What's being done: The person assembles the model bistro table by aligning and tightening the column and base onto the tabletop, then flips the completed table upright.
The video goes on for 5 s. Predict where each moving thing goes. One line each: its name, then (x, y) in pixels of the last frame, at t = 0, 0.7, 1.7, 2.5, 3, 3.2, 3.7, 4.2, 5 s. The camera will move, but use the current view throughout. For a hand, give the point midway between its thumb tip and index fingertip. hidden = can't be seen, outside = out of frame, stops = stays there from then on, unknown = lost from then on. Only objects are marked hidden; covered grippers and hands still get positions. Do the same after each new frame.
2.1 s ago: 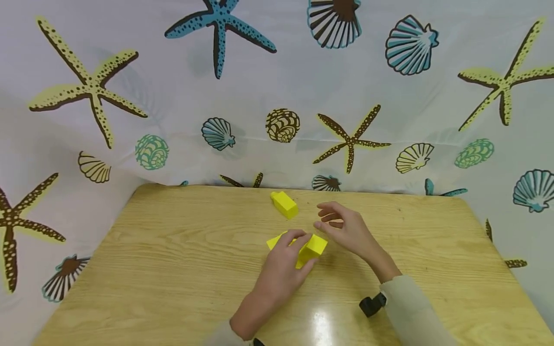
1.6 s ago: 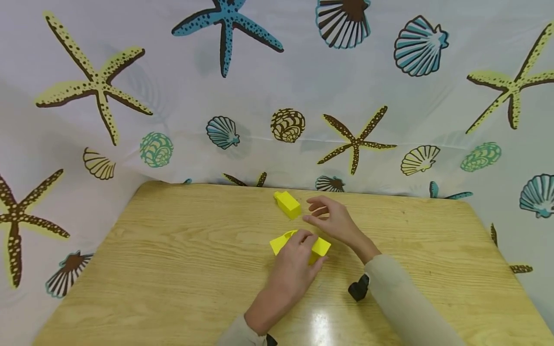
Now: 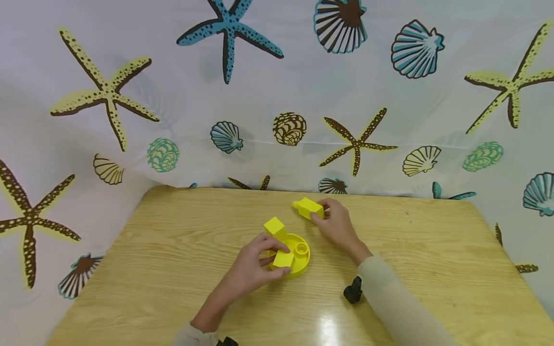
yellow round tabletop with attached legs: (290, 256) (301, 251) (305, 251) (305, 252) (305, 252) (304, 252) (305, 252) (305, 251) hidden
yellow square table leg: (309, 209) (334, 220) (337, 234) (327, 242) (325, 245) (324, 244) (324, 248) (323, 248) (319, 250)
left hand: (274, 252) (275, 242) (276, 235) stops
right hand: (296, 205) (317, 207) (320, 223) (310, 231) (307, 234) (308, 234) (306, 236) stops

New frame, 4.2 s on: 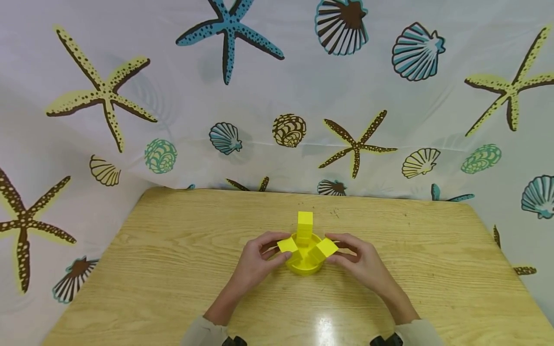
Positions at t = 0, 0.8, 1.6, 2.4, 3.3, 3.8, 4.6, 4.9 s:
right hand: (308, 239) (307, 242) (298, 239) (298, 238) (301, 237) (296, 233) (298, 231) (301, 231)

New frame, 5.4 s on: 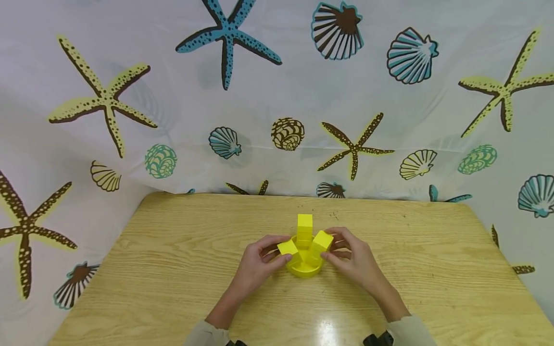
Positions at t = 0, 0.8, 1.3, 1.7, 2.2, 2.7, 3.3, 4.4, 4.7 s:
yellow round tabletop with attached legs: (305, 257) (304, 257) (304, 257) (305, 256) (305, 257) (304, 256) (305, 256) (306, 256) (308, 246)
yellow square table leg: (320, 247) (323, 250) (323, 253) (323, 252) (323, 253) (323, 253) (323, 253) (323, 246) (322, 228)

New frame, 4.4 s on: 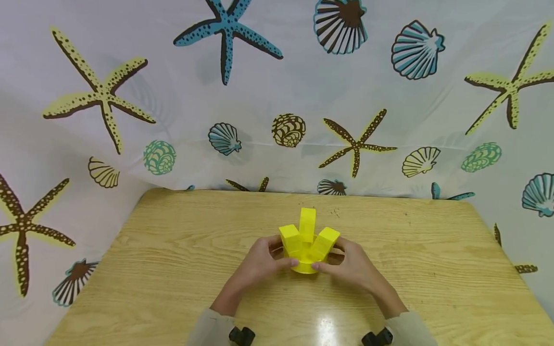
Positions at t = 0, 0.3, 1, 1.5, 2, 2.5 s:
yellow round tabletop with attached legs: (306, 254) (308, 244) (308, 239) (313, 238) (312, 241) (310, 243)
yellow square table leg: (324, 244) (323, 226) (325, 214) (330, 217) hidden hidden
left hand: (280, 240) (278, 230) (275, 230) (280, 229) stops
right hand: (298, 242) (301, 239) (305, 232) (312, 227) (309, 229) (306, 230)

